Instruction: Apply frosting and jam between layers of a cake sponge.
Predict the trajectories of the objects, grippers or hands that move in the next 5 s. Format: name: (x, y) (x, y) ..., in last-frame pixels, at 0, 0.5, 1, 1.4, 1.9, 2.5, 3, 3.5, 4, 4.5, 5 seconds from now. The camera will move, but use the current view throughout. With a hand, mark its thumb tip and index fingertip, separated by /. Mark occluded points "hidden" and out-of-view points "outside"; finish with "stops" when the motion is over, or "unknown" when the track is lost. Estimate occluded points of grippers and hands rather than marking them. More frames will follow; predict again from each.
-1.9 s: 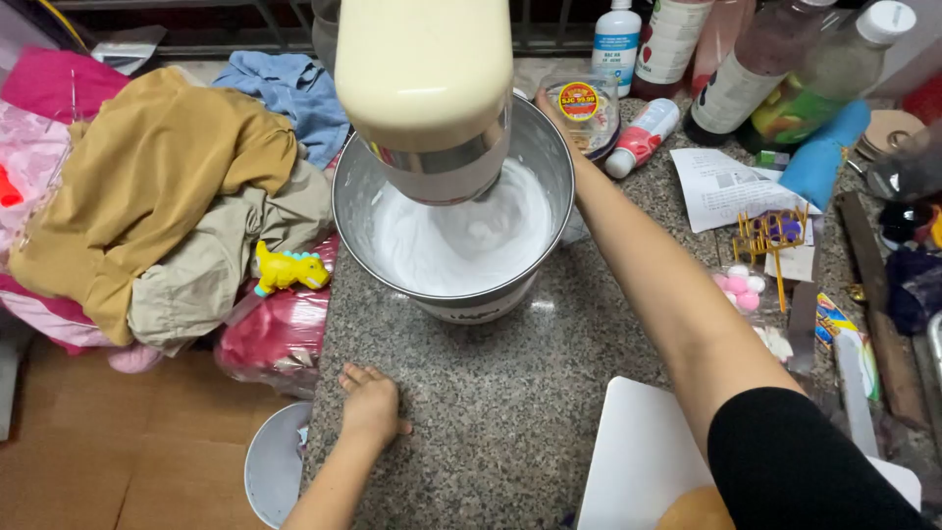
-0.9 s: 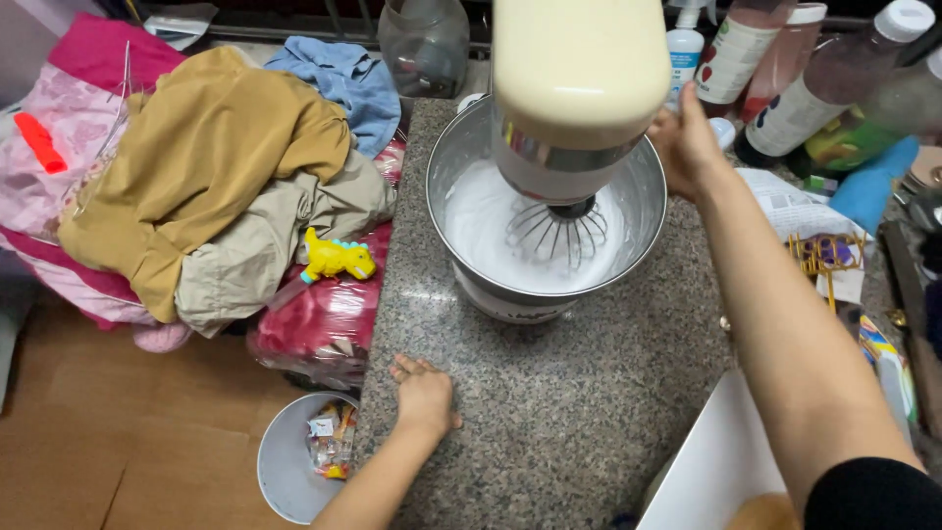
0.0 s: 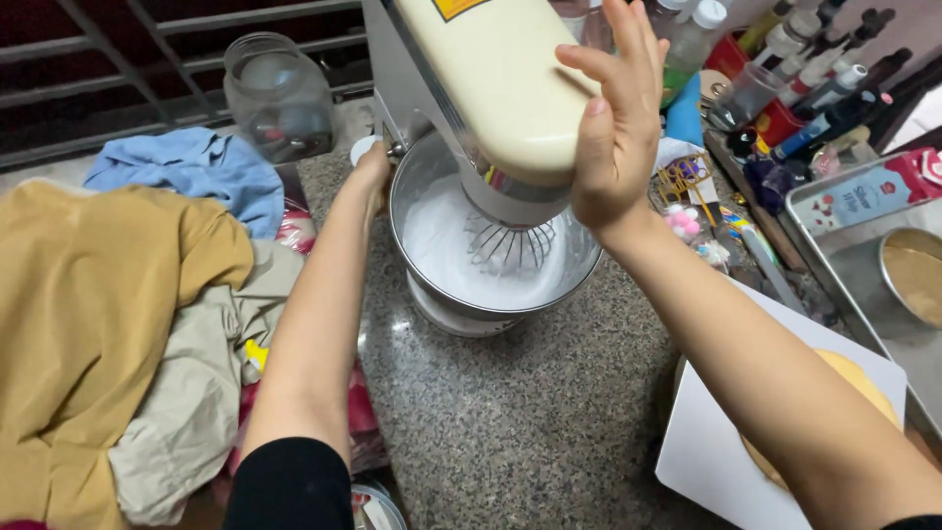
cream stand mixer head with whisk: (508, 96) (477, 36) outside (442, 6) (442, 6) (442, 6) (442, 6) (442, 6) (442, 6) hidden hidden
steel mixing bowl of white frosting: (496, 236) (496, 236) (496, 236) (481, 205) (479, 201) (490, 387) (463, 503) (418, 474) stops
white square cake board: (765, 420) (765, 420) (765, 420) (765, 420) (765, 420) (765, 420) (765, 420) (765, 420) (743, 429) (772, 443) (769, 448)
round sponge cake layer (top slice): (824, 412) (824, 412) (824, 412) (824, 412) (824, 412) (824, 412) (824, 412) (824, 412) (782, 427) (798, 437) (778, 434)
left hand: (384, 141)/(405, 163) (374, 142)/(362, 146) (373, 139)/(370, 147) (372, 189)/(385, 175) (367, 165)/(381, 153) (382, 318)/(400, 334) outside/(334, 482) outside (663, 486)/(643, 454) (700, 524)/(667, 490) (693, 514)/(656, 486)

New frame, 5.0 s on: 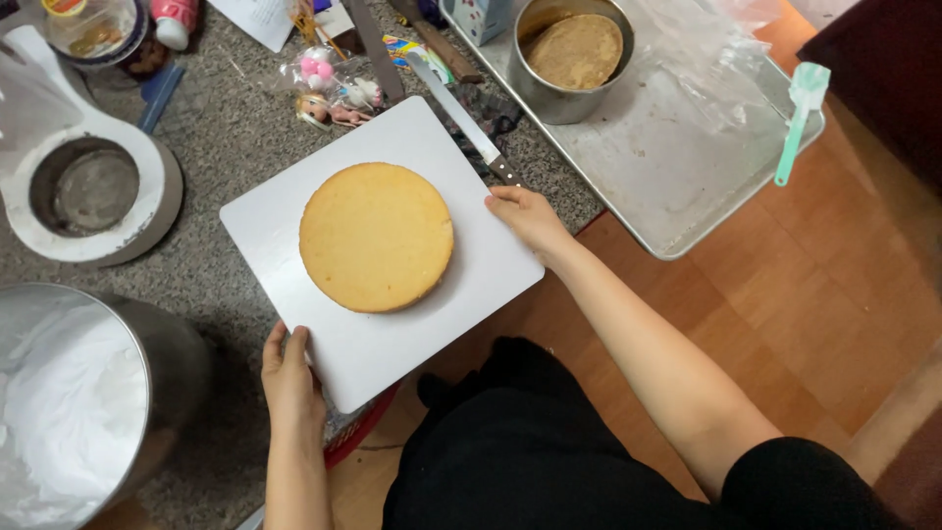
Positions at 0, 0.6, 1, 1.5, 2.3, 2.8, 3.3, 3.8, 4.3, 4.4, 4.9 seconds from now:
white square cake board: (383, 250) (408, 239) stops
round sponge cake layer (top slice): (375, 236) (377, 245) (377, 245) (377, 245) (391, 242) (404, 247) (608, 111) (741, 105) (685, 163) (683, 163) (677, 173)
round metal cake pan: (571, 56) (571, 56) (578, 30) (592, 7) stops
left hand: (299, 330)/(288, 320) (327, 276)/(286, 272) (414, 238)/(383, 237) (475, 196)/(445, 187) (365, 280)/(359, 277) (385, 289)/(370, 282) (466, 240)/(452, 219) (542, 201)/(536, 184) (563, 191)/(556, 177) (561, 194)/(554, 180) (552, 192)/(543, 180)
right hand: (489, 200)/(487, 193) (620, 104)/(611, 111) (617, 63)/(607, 62) (649, 51)/(635, 47) (467, 203)/(466, 174) (431, 220)/(440, 187) (654, 80)/(651, 28) (756, 88)/(772, 48) (665, 176)/(671, 148) (671, 154)/(677, 133) (690, 18)/outside

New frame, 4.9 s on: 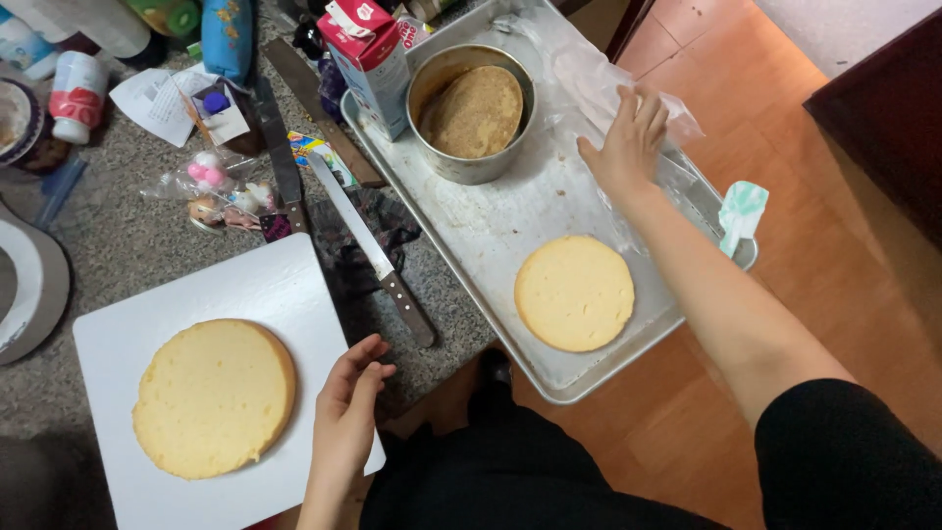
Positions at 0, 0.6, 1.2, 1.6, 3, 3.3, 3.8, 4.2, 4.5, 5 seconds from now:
clear plastic piping bag: (618, 125) (610, 102) (629, 121) (641, 152) (518, 250) (455, 341) outside outside outside outside
left hand: (375, 366)/(379, 341) (395, 350)/(396, 327) (400, 343)/(401, 321) (397, 344)/(401, 323) (345, 361)/(339, 302) (202, 477)/(211, 420) outside outside outside outside
right hand: (582, 140)/(614, 94) (626, 86)/(639, 67) (586, 169)/(593, 154) (633, 121)/(638, 118) (562, 161)/(529, 162) (479, 232)/(457, 231) outside outside outside outside

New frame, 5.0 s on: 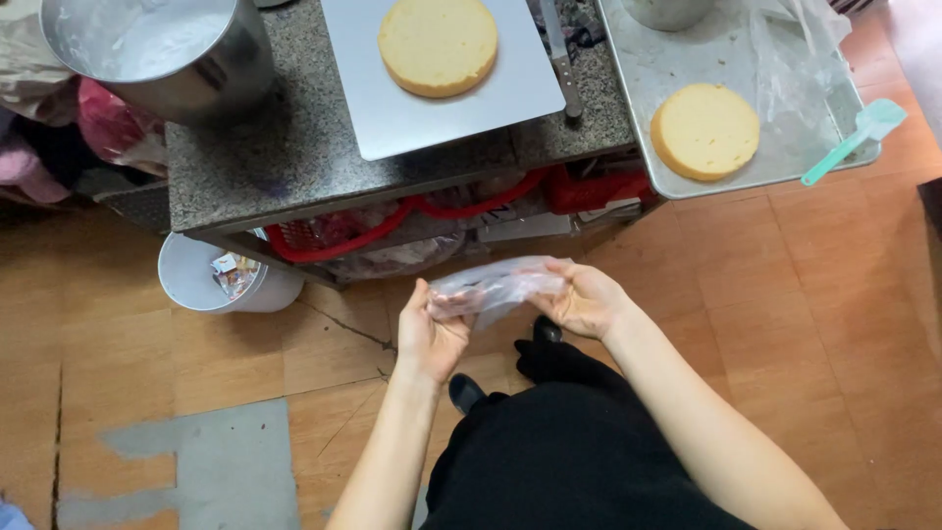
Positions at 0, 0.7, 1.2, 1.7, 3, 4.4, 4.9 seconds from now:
clear plastic piping bag: (495, 289) (515, 207) (531, 249) (506, 222) (484, 199) (577, 247) (577, 204)
mint green spatula: (857, 140) (857, 140) (857, 140) (857, 140) (857, 140) (857, 140) (835, 140)
left hand: (419, 277)/(439, 294) (496, 228)/(459, 160) (539, 263)/(519, 185) (580, 200)/(569, 138) (536, 160)/(494, 108) (652, 241)/(652, 213) (622, 174)/(569, 149)
right hand: (552, 259)/(528, 261) (584, 226)/(569, 214) (591, 217)/(557, 222) (541, 276)/(539, 279) (578, 256)/(576, 248) (629, 242)/(615, 243) (780, 167)/(804, 183)

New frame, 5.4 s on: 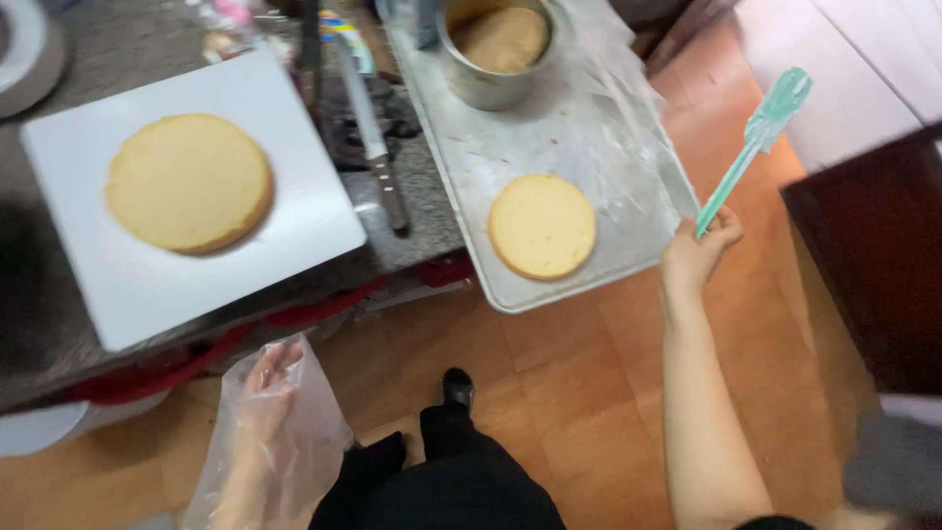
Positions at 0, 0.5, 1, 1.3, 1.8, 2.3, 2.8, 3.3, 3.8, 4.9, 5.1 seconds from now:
clear plastic piping bag: (272, 434) outside outside outside outside outside outside outside outside outside outside
mint green spatula: (755, 144) (27, 218) outside outside outside outside outside outside outside outside outside
left hand: (292, 387)/(279, 347) outside outside outside outside outside outside outside outside outside outside
right hand: (687, 221)/(714, 210) (176, 254)/(175, 215) outside outside outside outside outside outside outside outside outside

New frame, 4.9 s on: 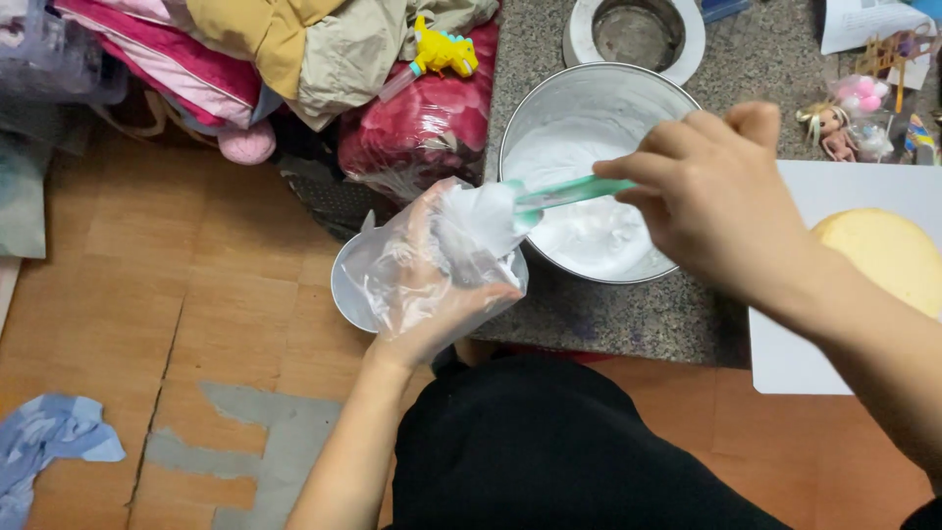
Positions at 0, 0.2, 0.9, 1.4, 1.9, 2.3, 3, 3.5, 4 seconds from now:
clear plastic piping bag: (439, 272) (438, 256) (369, 273) (385, 294) (398, 290) (410, 281) (437, 246) (351, 253) (341, 266)
mint green spatula: (552, 196) (509, 220) (615, 154) (513, 175) (550, 185) (594, 156) (509, 212) (490, 236) (546, 165)
left hand: (521, 299)/(442, 183) (526, 276)/(426, 174) (411, 255)/(357, 212) (427, 290)/(377, 223) (438, 294)/(385, 220) (479, 297)/(407, 206) (517, 249)/(419, 168) (403, 237)/(316, 194) (381, 257)/(321, 210)
right hand: (623, 197)/(601, 178) (579, 234)/(550, 203) (708, 132)/(694, 129) (557, 156)/(534, 158) (602, 164)/(586, 165) (646, 160)/(633, 140) (566, 240)/(545, 192) (619, 253)/(568, 226) (627, 146)/(601, 151)

